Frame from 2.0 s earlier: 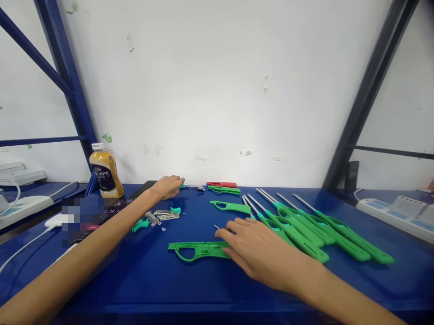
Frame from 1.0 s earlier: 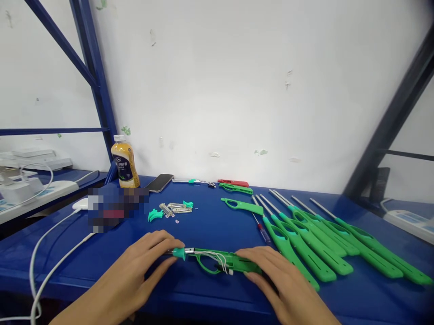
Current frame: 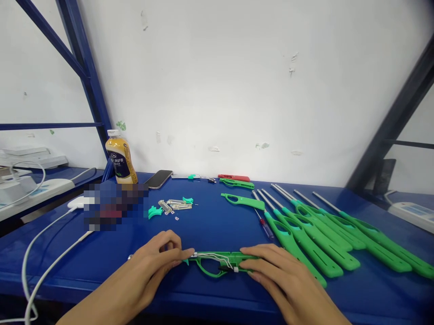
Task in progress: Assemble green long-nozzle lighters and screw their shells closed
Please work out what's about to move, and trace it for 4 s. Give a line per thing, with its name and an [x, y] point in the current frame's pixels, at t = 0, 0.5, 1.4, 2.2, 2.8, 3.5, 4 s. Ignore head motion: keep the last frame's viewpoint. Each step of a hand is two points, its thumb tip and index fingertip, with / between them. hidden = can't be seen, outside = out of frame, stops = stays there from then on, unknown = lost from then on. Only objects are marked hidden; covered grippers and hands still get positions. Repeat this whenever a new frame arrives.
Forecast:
green lighter shell half: [227, 262] [226, 261] [227, 264] [229, 264] [230, 265] [232, 267] [232, 270]
teal plastic trigger: [157, 211] [157, 211] [157, 211] [158, 212] [187, 239] [218, 266] [221, 267]
left hand: [176, 256]/[200, 250] [179, 254]/[194, 254] [178, 255]/[194, 262] [156, 214]/[152, 217] [177, 237]/[173, 242] [206, 261]/[206, 266] [210, 262]/[209, 268]
right hand: [254, 272]/[238, 264] [255, 270]/[240, 270] [233, 262]/[231, 266] [238, 265]/[230, 268] [237, 266]/[231, 268] [236, 268]/[230, 270] [236, 271]/[233, 272]

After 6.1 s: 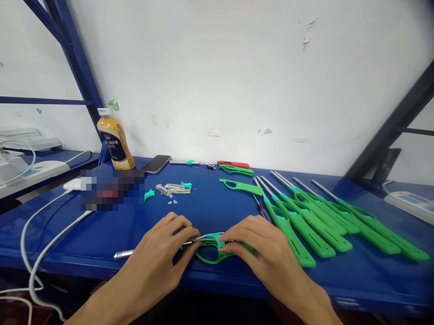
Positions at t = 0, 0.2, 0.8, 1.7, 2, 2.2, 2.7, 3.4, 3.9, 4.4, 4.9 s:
teal plastic trigger: [218, 240] [218, 243] [218, 246] [218, 246] [217, 248] stops
left hand: [197, 238]/[201, 243] [196, 244]/[201, 242] [187, 255]/[196, 244] [183, 251]/[198, 244] [181, 253]/[198, 245] [182, 254]/[197, 245] [180, 255]/[194, 252] [175, 252]/[194, 250] [182, 252]/[196, 248] [183, 245]/[191, 247] [183, 246]/[192, 253]
right hand: [222, 243]/[221, 244] [224, 248]/[222, 249] [223, 253]/[221, 252] [224, 253]/[220, 251] [222, 257]/[220, 255] stops

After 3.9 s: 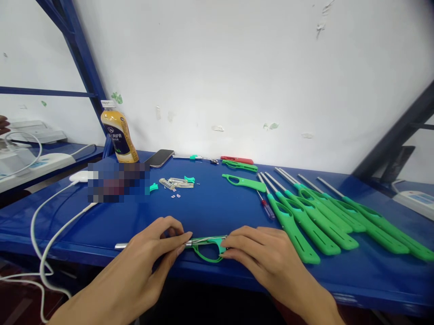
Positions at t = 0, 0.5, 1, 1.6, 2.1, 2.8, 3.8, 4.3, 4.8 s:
left hand: [186, 245]/[200, 241] [186, 238]/[194, 240] [186, 239]/[195, 246] [191, 239]/[194, 252] [181, 237]/[195, 240] [200, 240]/[203, 241] [200, 236]/[201, 243] [200, 236]/[201, 242] [197, 247]/[204, 230]

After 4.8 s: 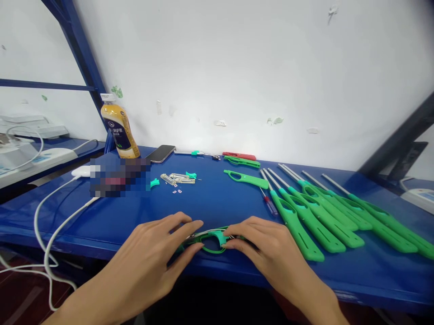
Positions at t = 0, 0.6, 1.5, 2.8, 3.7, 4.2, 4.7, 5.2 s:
metal nozzle with teal collar and wires: [178, 246] [179, 241] [178, 236] stops
left hand: [198, 243]/[206, 225] [177, 243]/[194, 245] [186, 236]/[194, 241] [208, 234]/[219, 234] [216, 238]/[219, 233] [217, 240]/[218, 235] stops
right hand: [227, 241]/[223, 239] [227, 241]/[223, 240] [227, 240]/[222, 239] [232, 236]/[221, 234] [234, 236]/[233, 241] [235, 235]/[234, 241] [234, 240]/[231, 246] [238, 243]/[237, 249]

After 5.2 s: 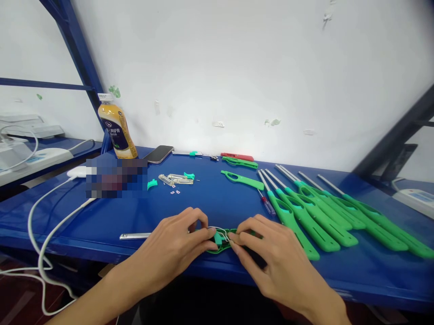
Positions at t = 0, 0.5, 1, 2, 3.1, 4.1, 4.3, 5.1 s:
left hand: [213, 240]/[215, 237] [201, 231]/[214, 228] [202, 230]/[215, 233] [200, 230]/[214, 224] [200, 229]/[210, 235] [197, 230]/[215, 233] [195, 233]/[216, 231] [200, 228]/[204, 238]
right hand: [235, 243]/[234, 249] [231, 242]/[220, 228] [229, 249]/[217, 234] [229, 249]/[219, 234] [229, 250]/[214, 237] [229, 250]/[213, 233] [228, 249]/[214, 233] [227, 252]/[216, 235]

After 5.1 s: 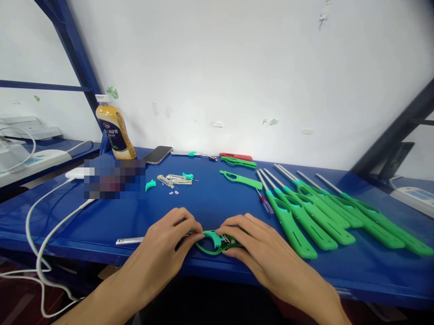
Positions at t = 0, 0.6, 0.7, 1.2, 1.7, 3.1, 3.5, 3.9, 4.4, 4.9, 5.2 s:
clear plastic fuel tank: [182, 182] [182, 182] [182, 182] [182, 182] [182, 182] [182, 182] [182, 182] [181, 181] [191, 180] [237, 208] [243, 222]
tiny white plastic piece: [176, 191] [176, 191] [176, 191] [176, 191] [176, 191] [176, 191] [176, 191] [183, 192] [191, 193] [201, 195] [219, 215]
left hand: [198, 228]/[202, 238] [196, 230]/[202, 239] [196, 230]/[203, 238] [189, 237]/[204, 239] [183, 244]/[208, 237] [175, 187]/[178, 189] [174, 186]/[175, 191] [174, 189]/[175, 195] [178, 187]/[175, 195] [198, 194]/[198, 200] [213, 213]/[221, 208]
right hand: [226, 251]/[214, 235] [226, 252]/[215, 238] [226, 251]/[215, 238] [226, 252]/[216, 238] [226, 253]/[216, 239] [245, 216]/[234, 209] [218, 181]/[215, 179] [187, 184]/[181, 174] [199, 187]/[194, 176] [237, 211]/[243, 213] [238, 229]/[232, 218]

